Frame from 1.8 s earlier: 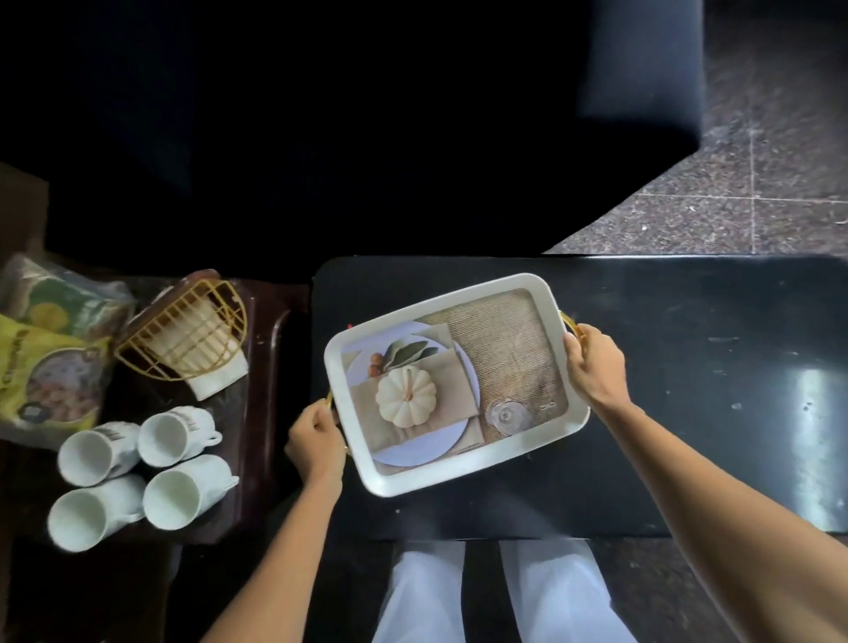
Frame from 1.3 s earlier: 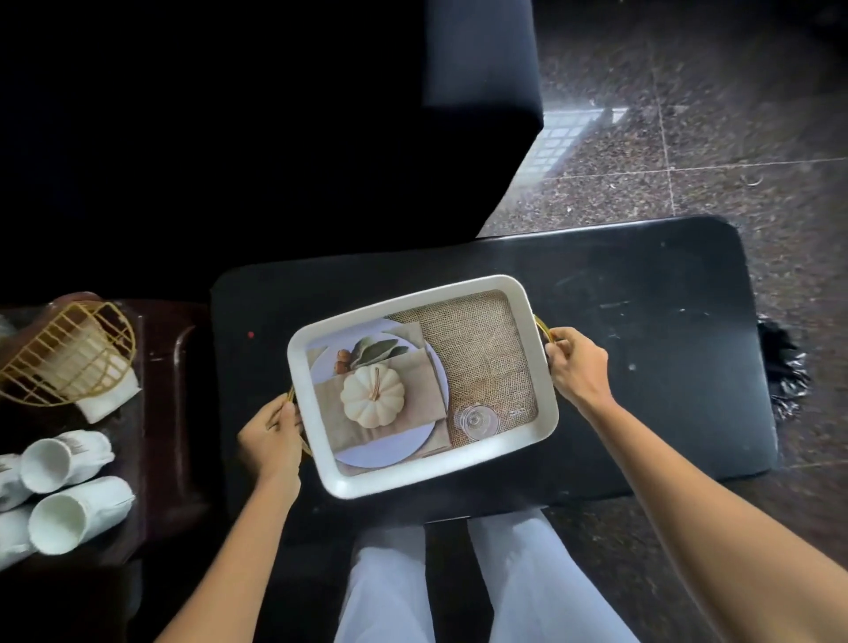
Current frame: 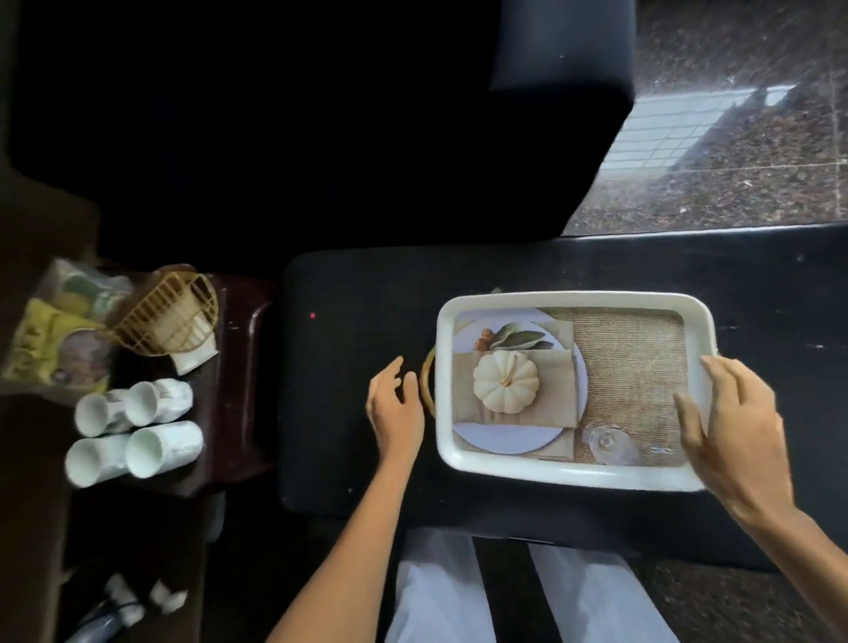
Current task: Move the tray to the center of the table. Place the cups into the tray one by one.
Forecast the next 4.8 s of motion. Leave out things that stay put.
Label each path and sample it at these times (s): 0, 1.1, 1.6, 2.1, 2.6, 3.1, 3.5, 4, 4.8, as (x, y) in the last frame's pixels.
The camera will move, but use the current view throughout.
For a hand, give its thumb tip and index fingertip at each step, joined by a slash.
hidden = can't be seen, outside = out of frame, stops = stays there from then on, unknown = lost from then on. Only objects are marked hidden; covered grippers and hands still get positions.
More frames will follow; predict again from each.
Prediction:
smooth white cup: (162, 449) (162, 449) (164, 452) (327, 448) (474, 431) (468, 438) (467, 441) (458, 441) (458, 441)
left hand: (407, 375)/(402, 358) (131, 480)/(123, 464) (130, 481)/(131, 466) (299, 454)/(301, 438) (448, 435)/(452, 426) (446, 440)/(445, 429) (438, 442)/(437, 430) (223, 473)/(220, 455) (111, 449)/(124, 430)
right hand: (682, 399)/(705, 367) (182, 454)/(183, 427) (195, 455)/(197, 450) (354, 465)/(350, 450) (503, 446)/(502, 437) (495, 443)/(495, 436) (498, 454)/(502, 445) (329, 436)/(329, 411) (169, 414)/(173, 394)

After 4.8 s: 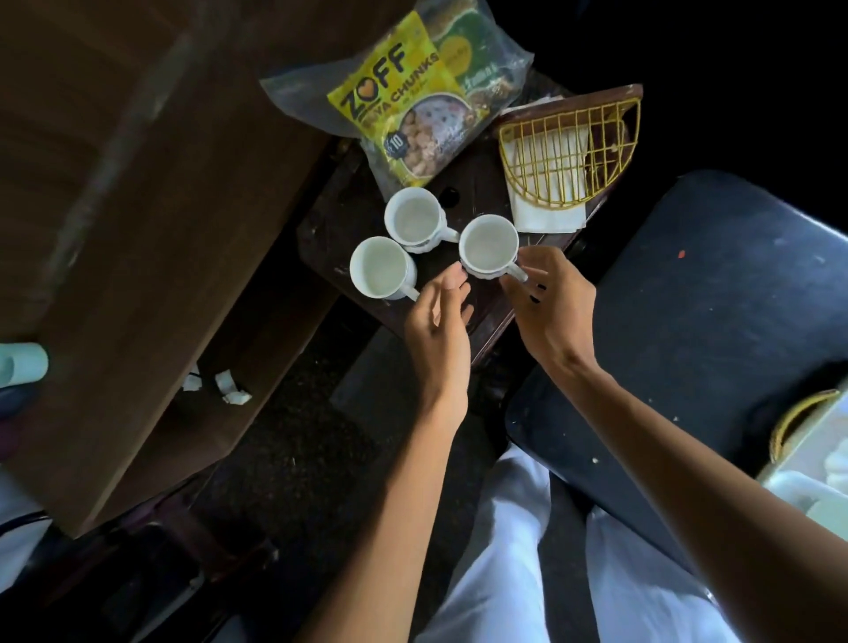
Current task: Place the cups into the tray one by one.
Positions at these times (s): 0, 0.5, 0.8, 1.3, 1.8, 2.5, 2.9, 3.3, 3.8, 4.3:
patterned white cup: (489, 247) (513, 262) (598, 309) outside outside outside outside outside stops
left hand: (447, 281)/(460, 264) (473, 282)/(472, 263) (551, 296)/(547, 273) (810, 418)/(831, 409) outside outside outside outside (628, 369)/(606, 320) (393, 289)/(373, 256)
right hand: (507, 275)/(520, 254) (540, 277)/(544, 281) (625, 332)/(630, 333) outside outside outside outside outside (695, 414)/(736, 347) (451, 335)/(471, 268)

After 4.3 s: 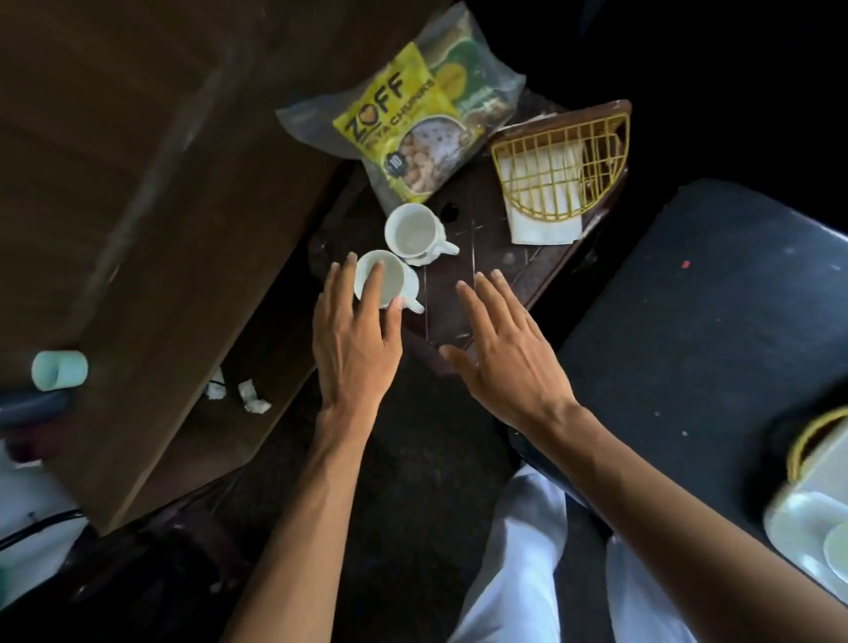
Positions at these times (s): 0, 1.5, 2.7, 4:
smooth white cup: (386, 281) outside outside outside
left hand: (391, 299)/(373, 268) (840, 409)/outside outside (444, 280)/(427, 237)
right hand: (445, 343)/(465, 278) outside outside (484, 320)/(509, 251)

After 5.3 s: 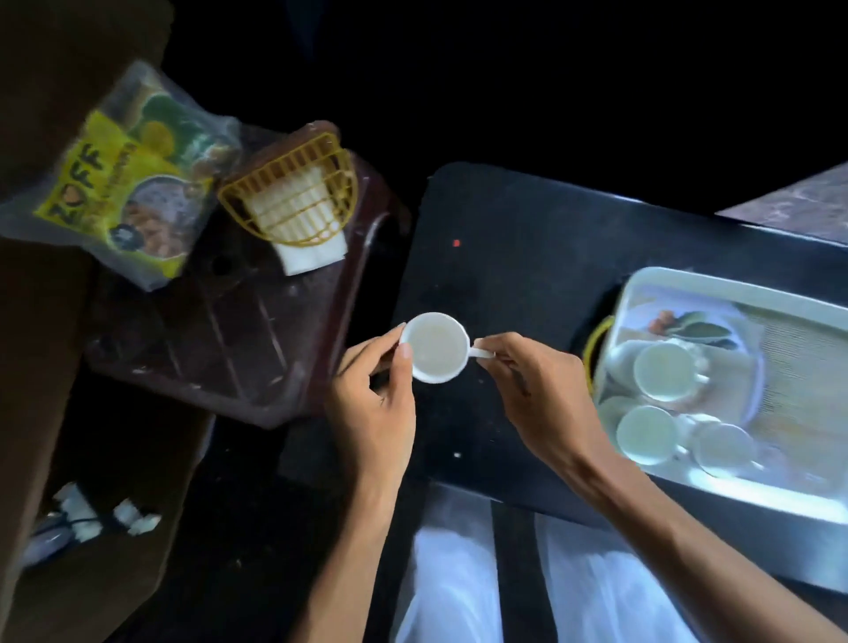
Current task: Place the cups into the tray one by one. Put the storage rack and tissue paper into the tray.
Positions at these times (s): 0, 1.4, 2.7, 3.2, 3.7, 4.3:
patterned white cup: (435, 347) (740, 381) (724, 390) stops
gold wire rack with wooden base: (290, 186) (290, 186) (290, 186) (290, 186) (310, 180) (407, 252)
left hand: (395, 348)/(399, 327) (746, 363)/(747, 361) (519, 341)/(502, 296) (321, 245)/(290, 169) (332, 225)/(294, 137) (428, 287)/(374, 216)
right hand: (485, 355)/(480, 352) (782, 401)/(787, 392) (625, 380)/(641, 311) (389, 318)/(421, 238) (340, 298)/(376, 229) (469, 290)/(475, 249)

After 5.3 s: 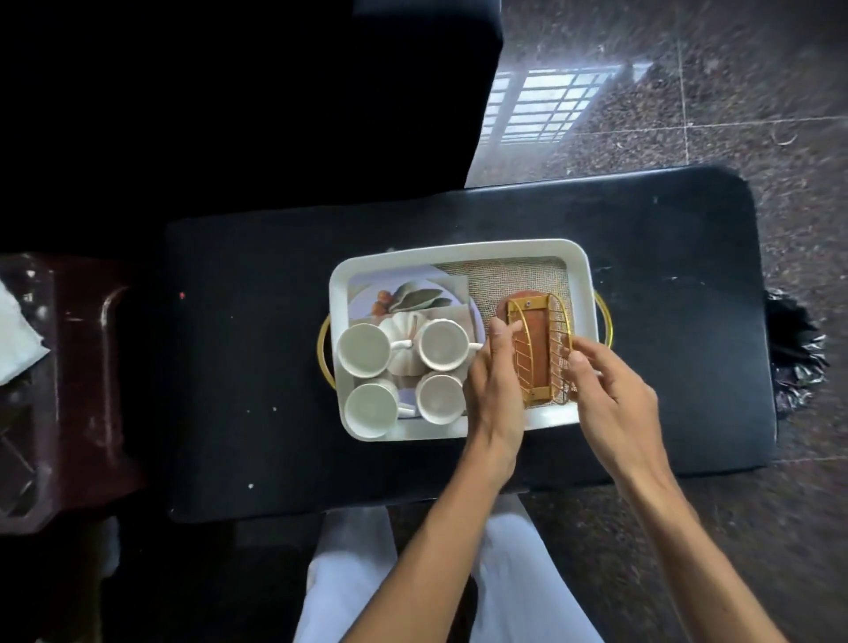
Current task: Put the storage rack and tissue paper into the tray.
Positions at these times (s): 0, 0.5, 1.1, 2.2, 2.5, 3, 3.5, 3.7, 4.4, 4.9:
white tissue papers: (16, 338) (16, 338) (16, 338) (16, 338) (16, 338) outside (94, 329) (171, 335) (542, 319) (560, 333)
left hand: (503, 318)/(525, 315) (505, 318)/(529, 321) (412, 336)/(412, 308) outside outside outside (81, 358)/(81, 343) (117, 321)/(93, 294) (504, 273)/(505, 260) (536, 287)/(539, 283)
right hand: (576, 352)/(561, 332) (577, 351)/(560, 329) (466, 348)/(496, 305) outside (2, 391)/outside outside (90, 345)/(101, 321) (192, 347)/(188, 330) (568, 366)/(569, 345) (572, 379)/(585, 363)

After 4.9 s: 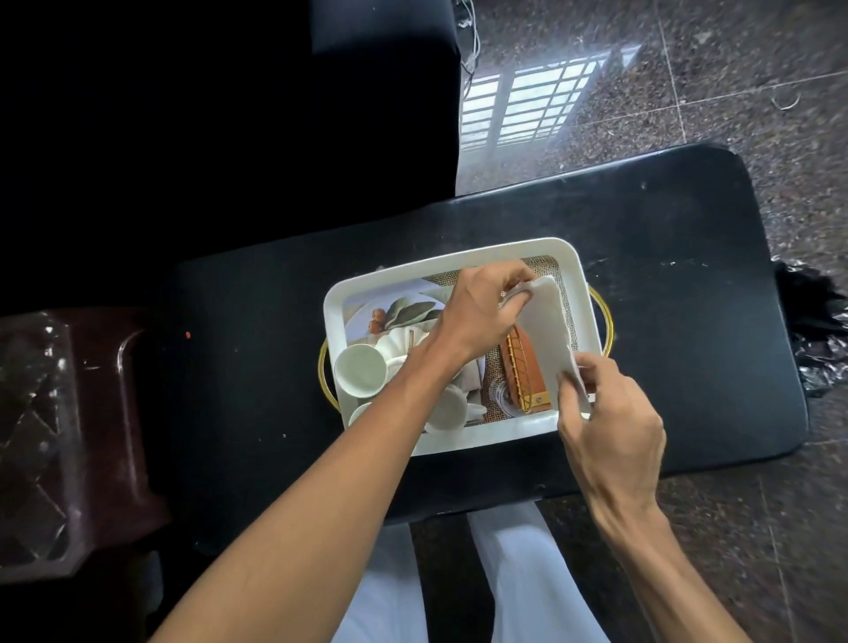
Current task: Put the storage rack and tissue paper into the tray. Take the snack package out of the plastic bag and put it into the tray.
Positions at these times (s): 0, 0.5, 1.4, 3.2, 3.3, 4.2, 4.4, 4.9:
white tissue papers: (551, 334) (529, 333) stops
clear zip bag with snack packets: outside outside outside hidden (107, 600) (543, 494) (621, 554) (571, 579)
left hand: (522, 290)/(525, 285) (509, 302)/(515, 267) (80, 420)/(43, 390) unknown
right hand: (567, 380)/(579, 362) (541, 373)/(563, 352) (112, 432)/(132, 348) outside outside/(40, 509) unknown

